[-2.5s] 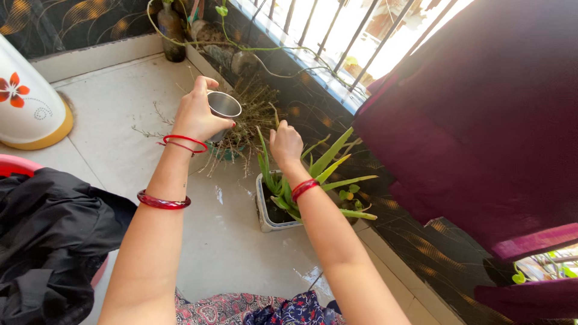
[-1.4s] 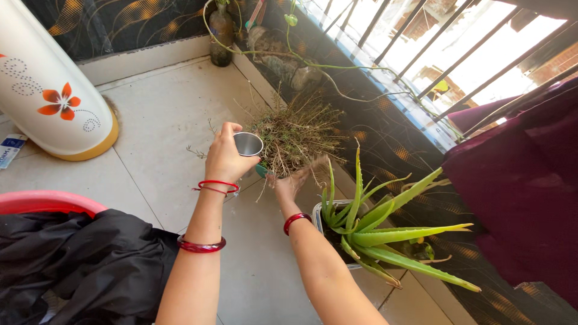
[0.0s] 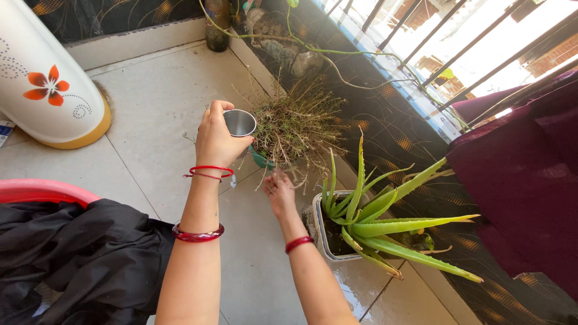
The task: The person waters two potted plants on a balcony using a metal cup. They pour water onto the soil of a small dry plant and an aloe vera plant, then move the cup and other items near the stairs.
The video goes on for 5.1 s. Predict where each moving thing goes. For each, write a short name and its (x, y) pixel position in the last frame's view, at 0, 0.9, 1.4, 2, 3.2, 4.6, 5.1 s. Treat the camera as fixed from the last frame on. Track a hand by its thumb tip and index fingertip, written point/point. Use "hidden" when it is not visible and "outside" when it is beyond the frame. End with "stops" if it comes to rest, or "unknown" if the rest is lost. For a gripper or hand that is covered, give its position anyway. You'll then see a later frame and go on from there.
small stainless steel cup: (238, 125) (235, 125) (224, 125) (222, 123) (223, 117) (225, 124) (223, 125)
left hand: (252, 137)/(229, 108) (247, 138)/(226, 110) (238, 139)/(214, 111) (235, 136)/(211, 108) (237, 132)/(210, 100) (239, 139)/(215, 108) (237, 138)/(213, 110)
right hand: (274, 174)/(273, 171) (246, 144)/(245, 122) (274, 141)/(257, 126) (256, 151)/(252, 140) (242, 179)/(240, 165) (264, 140)/(268, 141) (274, 132)/(274, 132)

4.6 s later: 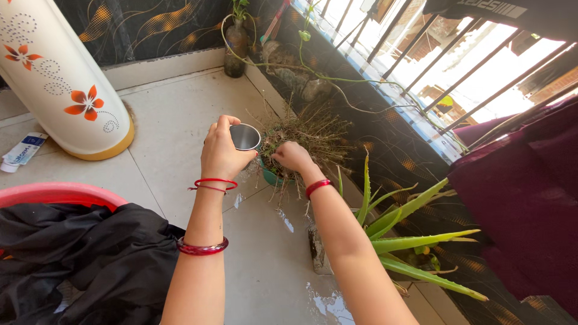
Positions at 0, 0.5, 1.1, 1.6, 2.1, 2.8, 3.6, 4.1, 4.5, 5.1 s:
small stainless steel cup: (244, 139) (242, 140) (241, 141) (250, 139) (251, 138) (254, 141) (248, 132) (257, 137) (269, 142) (273, 147)
left hand: (256, 153)/(236, 125) (253, 153)/(233, 127) (252, 154)/(233, 128) (261, 152)/(242, 125) (260, 151)/(241, 122) (264, 153)/(247, 126) (260, 146)/(241, 115) (266, 152)/(251, 119) (277, 156)/(265, 126) (280, 160)/(270, 133)
right hand: (276, 157)/(280, 158) (286, 151)/(286, 150) (287, 141)/(290, 146) (287, 144)/(283, 141) (286, 159)/(286, 158) (279, 161)/(281, 157) (235, 204)/(230, 199) (260, 204)/(265, 190) (277, 167)/(300, 155) (289, 163)/(304, 156)

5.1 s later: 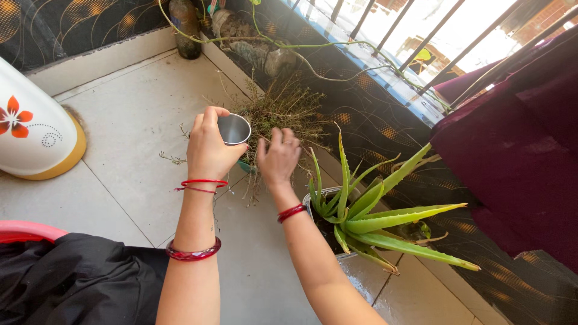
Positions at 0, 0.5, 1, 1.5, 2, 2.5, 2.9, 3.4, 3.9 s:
small stainless steel cup: (232, 131) (244, 137) (267, 153) (343, 176) (425, 117) (402, 107) (375, 89) (378, 92) (376, 94)
left hand: (243, 144)/(224, 115) (254, 146)/(238, 121) (275, 162)/(257, 131) (283, 128)/(272, 127) (278, 131)/(282, 129) (272, 134)/(279, 122) (272, 135)/(278, 131) (276, 127)/(276, 129) (274, 139)/(277, 135)
right hand: (259, 142)/(275, 132) (234, 181)/(249, 151) (257, 174)/(284, 140) (330, 204)/(346, 173) (401, 136)/(435, 115) (383, 133)/(395, 93) (359, 117)/(376, 77) (360, 118)/(376, 77) (359, 120)/(375, 86)

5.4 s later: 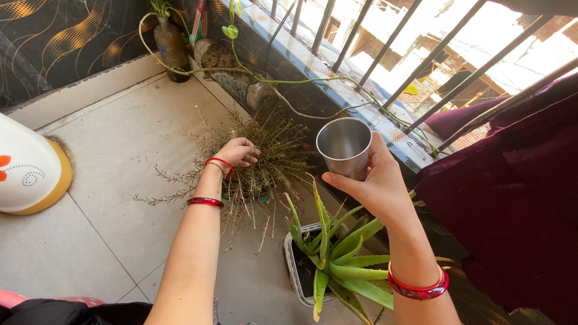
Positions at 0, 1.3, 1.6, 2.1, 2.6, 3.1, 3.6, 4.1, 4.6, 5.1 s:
small stainless steel cup: (345, 149) (342, 152) (348, 157) (308, 173) (268, 183) (335, 154) (345, 162) (352, 162) (357, 159) (358, 157)
left hand: (253, 149)/(254, 149) (194, 126)/(188, 125) (183, 180)/(175, 157) (143, 189)/(141, 187) (124, 215)/(122, 202) (263, 153)/(266, 151) (256, 175)/(251, 147) (254, 177)/(246, 146) (229, 136)/(221, 125) (248, 169)/(257, 157)
right hand: (325, 177)/(345, 138) (323, 182)/(344, 136) (328, 188)/(349, 142) (291, 210)/(304, 154) (260, 223)/(268, 168) (313, 189)/(333, 135) (327, 194)/(344, 148) (332, 192)/(351, 148) (337, 190)/(355, 142) (338, 189)/(357, 141)

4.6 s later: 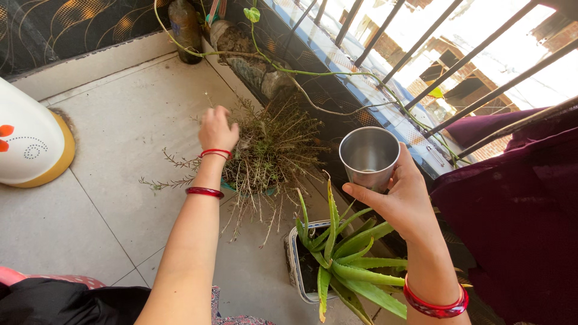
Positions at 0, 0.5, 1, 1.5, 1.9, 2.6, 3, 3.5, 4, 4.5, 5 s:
small stainless steel cup: (369, 159) (371, 158) (370, 155) (373, 161) (363, 161) (258, 104) (217, 113) (259, 148) (253, 138) (250, 135) (260, 136)
left hand: (235, 126)/(228, 114) (252, 161)/(261, 150) (237, 162)/(244, 159) (247, 162)/(256, 149) (229, 152)/(234, 145) (245, 154)/(244, 118) (230, 138)/(216, 108) (261, 167)/(267, 149) (257, 155)/(259, 137) (253, 152)/(257, 134) (260, 156)/(270, 135)
right hand: (347, 189)/(369, 142) (348, 188)/(370, 141) (347, 186)/(370, 137) (350, 190)/(372, 145) (341, 192)/(364, 146) (237, 121)/(261, 108) (253, 160)/(283, 157) (206, 177)/(229, 160) (272, 186)/(276, 181) (280, 157)/(310, 150) (234, 173)/(237, 159)

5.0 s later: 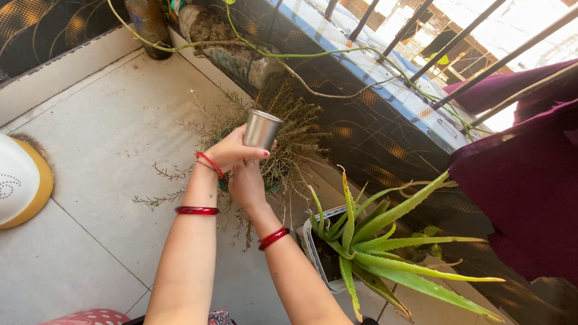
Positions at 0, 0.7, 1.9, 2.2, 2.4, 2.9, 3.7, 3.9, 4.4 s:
small stainless steel cup: (261, 131) (252, 128) (242, 134) (241, 130) (239, 130) (233, 123) (243, 121) (242, 119) (235, 115)
left hand: (264, 153)/(270, 128) (259, 147)/(258, 126) (249, 151)/(249, 130) (248, 148)/(248, 127) (247, 148)/(246, 127) (242, 144)/(242, 119) (250, 143)/(250, 116) (249, 143)/(249, 114) (243, 141)/(243, 110)
right hand: (235, 173)/(237, 157) (289, 164)/(293, 162) (266, 150)/(258, 137) (263, 172)/(255, 159) (267, 172)/(259, 161) (285, 128)/(323, 123) (252, 179)/(254, 157) (250, 179)/(256, 160) (252, 236)/(264, 225)

